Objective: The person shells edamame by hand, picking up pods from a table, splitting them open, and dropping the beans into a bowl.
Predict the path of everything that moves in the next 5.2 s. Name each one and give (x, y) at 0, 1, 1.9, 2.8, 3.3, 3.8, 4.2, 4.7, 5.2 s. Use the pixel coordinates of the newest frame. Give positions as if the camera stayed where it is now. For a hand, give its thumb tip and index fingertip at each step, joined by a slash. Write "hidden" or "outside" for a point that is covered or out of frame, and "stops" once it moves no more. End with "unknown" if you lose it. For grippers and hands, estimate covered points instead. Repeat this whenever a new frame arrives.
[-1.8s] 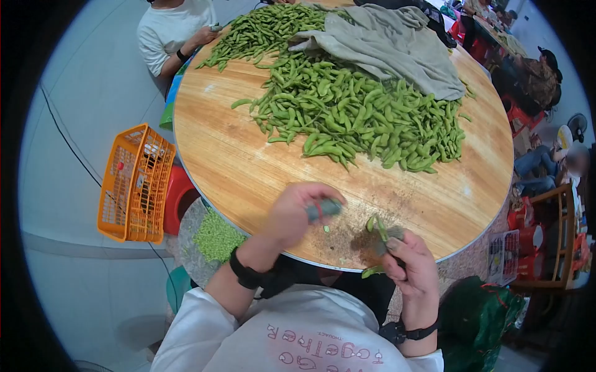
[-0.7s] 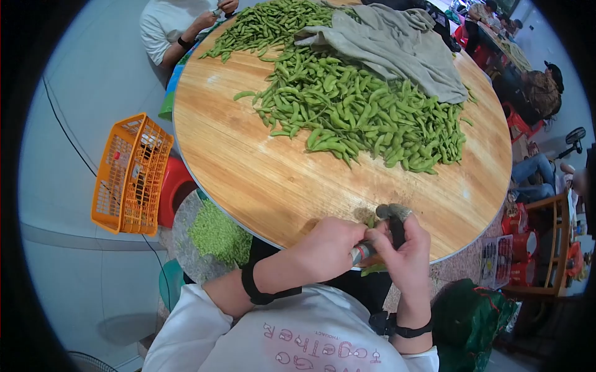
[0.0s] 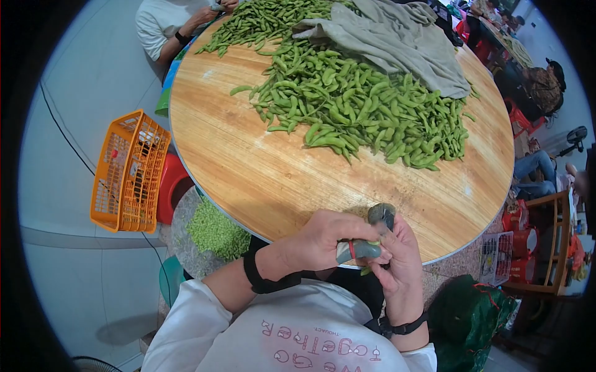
green edamame pod: hidden hidden (363, 230) (373, 221) hidden hidden hidden hidden hidden
green edamame pod: hidden (380, 183) (380, 183) (380, 183) (382, 186) (380, 192) (380, 192) (378, 182) (361, 224)
green edamame pod: hidden hidden hidden hidden (375, 221) (379, 216) (369, 239) hidden hidden
left hand: (371, 257)/(377, 240) (351, 224)/(361, 215) (353, 237)/(366, 221) (350, 221)/(358, 220) (346, 244)/(363, 233) (343, 226)/(348, 217) (356, 230)/(356, 229) (330, 188)/(344, 185) (355, 215)/(356, 209)
right hand: (378, 226)/(378, 216) (389, 196)/(394, 193) (379, 238)/(373, 240) (366, 238)/(372, 241) (392, 202)/(396, 187) (378, 223)/(389, 219) (360, 250)/(366, 248) (384, 195)/(392, 186) (379, 235)/(369, 249)

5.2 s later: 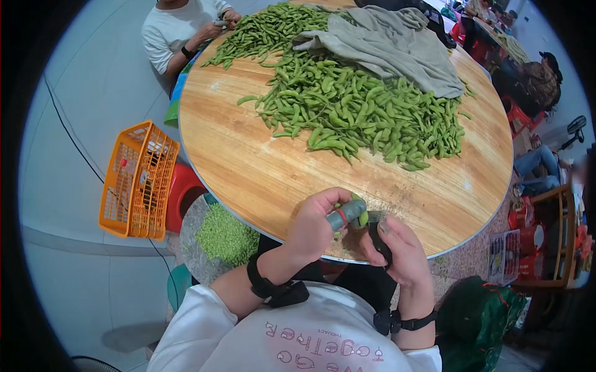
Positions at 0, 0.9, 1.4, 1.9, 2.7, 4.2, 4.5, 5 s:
left hand: (355, 207)/(357, 203) (370, 223)/(366, 213) (359, 197)/(365, 188) (370, 230)/(377, 195) (357, 256)/(376, 234) (363, 220)/(365, 222) (373, 227)/(370, 214) (354, 217)/(360, 189)
right hand: (379, 225)/(371, 239) (374, 220)/(367, 228) (420, 163)/(425, 165) (380, 217)/(377, 220) (380, 214)/(378, 225) (377, 226)/(369, 234) (374, 222)/(370, 227) (398, 210)/(399, 201)

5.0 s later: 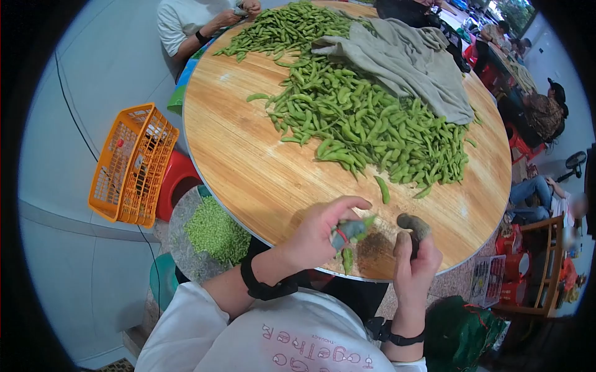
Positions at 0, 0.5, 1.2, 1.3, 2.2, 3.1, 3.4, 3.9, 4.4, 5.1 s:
green edamame pod: (365, 226) (375, 218) (362, 231) (378, 225) hidden hidden hidden hidden hidden hidden
green edamame pod: (383, 190) (383, 190) (383, 190) (383, 190) (383, 190) (376, 201) (362, 217) (365, 230) (370, 214) hidden
left hand: (357, 236)/(367, 208) (361, 227)/(368, 221) (354, 225)/(363, 220) (354, 227)/(364, 221) (359, 253)/(364, 246) (356, 233)/(367, 216) (356, 221)/(359, 214) (362, 228)/(366, 224) (371, 232)/(373, 216) (370, 235)/(382, 196)
right hand: (402, 234)/(404, 225) (389, 219)/(393, 208) (362, 239)/(369, 230) (378, 234)/(381, 231) (369, 252)/(361, 254) (384, 212)/(390, 212) (375, 236)/(366, 242) (370, 244)/(365, 251) (377, 230)/(372, 235) (386, 215)/(380, 222)

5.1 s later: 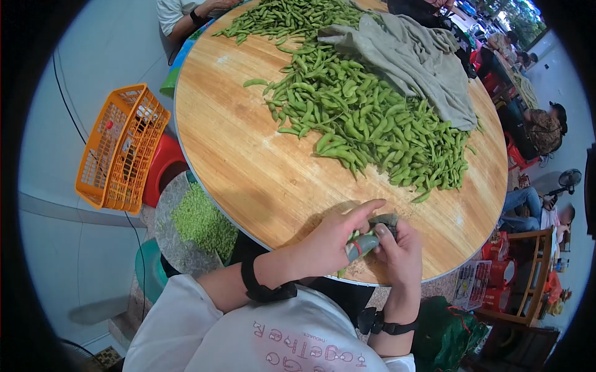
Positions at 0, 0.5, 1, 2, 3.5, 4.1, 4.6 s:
green edamame pod: (358, 233) (366, 256) (363, 312) hidden hidden hidden hidden
left hand: (369, 241)/(384, 201) (370, 252)/(381, 240) (270, 207)/(293, 205) (355, 236)/(367, 226) (366, 234)/(383, 226) (352, 302)/(388, 295) (353, 268)/(373, 264)
right hand: (386, 221)/(379, 227) (390, 235)/(389, 241) (380, 282)/(375, 286) (367, 254)/(361, 253) (450, 179)/(454, 181) (423, 217)/(428, 216) (433, 237)/(436, 234)

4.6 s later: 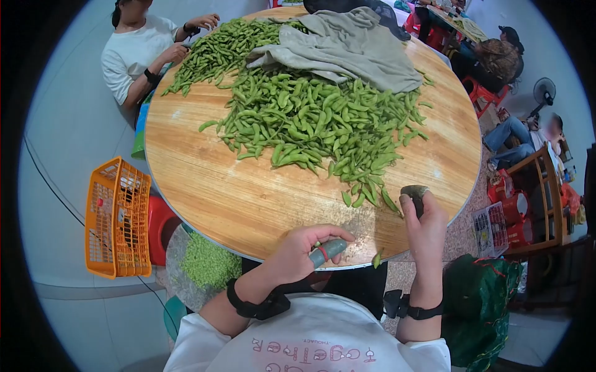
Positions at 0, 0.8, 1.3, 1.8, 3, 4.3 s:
green edamame pod: hidden (362, 205) (349, 220) hidden hidden hidden
left hand: (334, 252)/(351, 242) (354, 223)/(362, 203) (347, 216)/(348, 212) (347, 222)/(339, 206) (348, 224)/(348, 213) (297, 216)/(303, 208)
right hand: (403, 198)/(406, 194) (377, 207)/(370, 212) (365, 223)/(360, 242) (362, 224)/(358, 233) (357, 231)/(368, 239) (389, 218)/(394, 223)

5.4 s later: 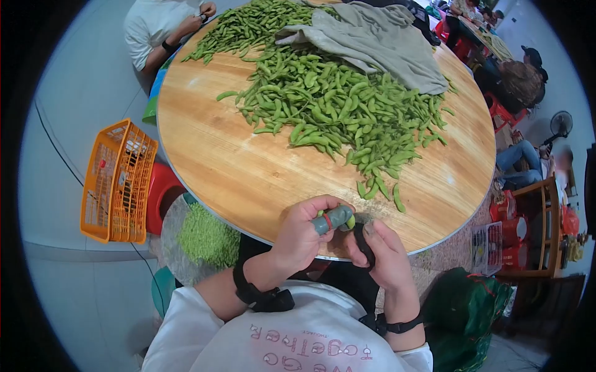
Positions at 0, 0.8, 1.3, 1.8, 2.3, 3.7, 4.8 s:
green edamame pod: (398, 198) (398, 198) (398, 193) (363, 210) (358, 227) hidden hidden
left hand: (343, 215)/(348, 209) (348, 222)/(351, 211) (362, 231)/(373, 226) (358, 208)/(358, 206) (355, 220)/(359, 219) (350, 203)/(355, 203) (348, 196)/(354, 199)
right hand: (365, 225)/(353, 239) (361, 220)/(352, 223) (401, 209)/(408, 202) (381, 220)/(373, 235) (367, 226)/(361, 237) (390, 184)/(389, 191) (407, 78)/(407, 77)

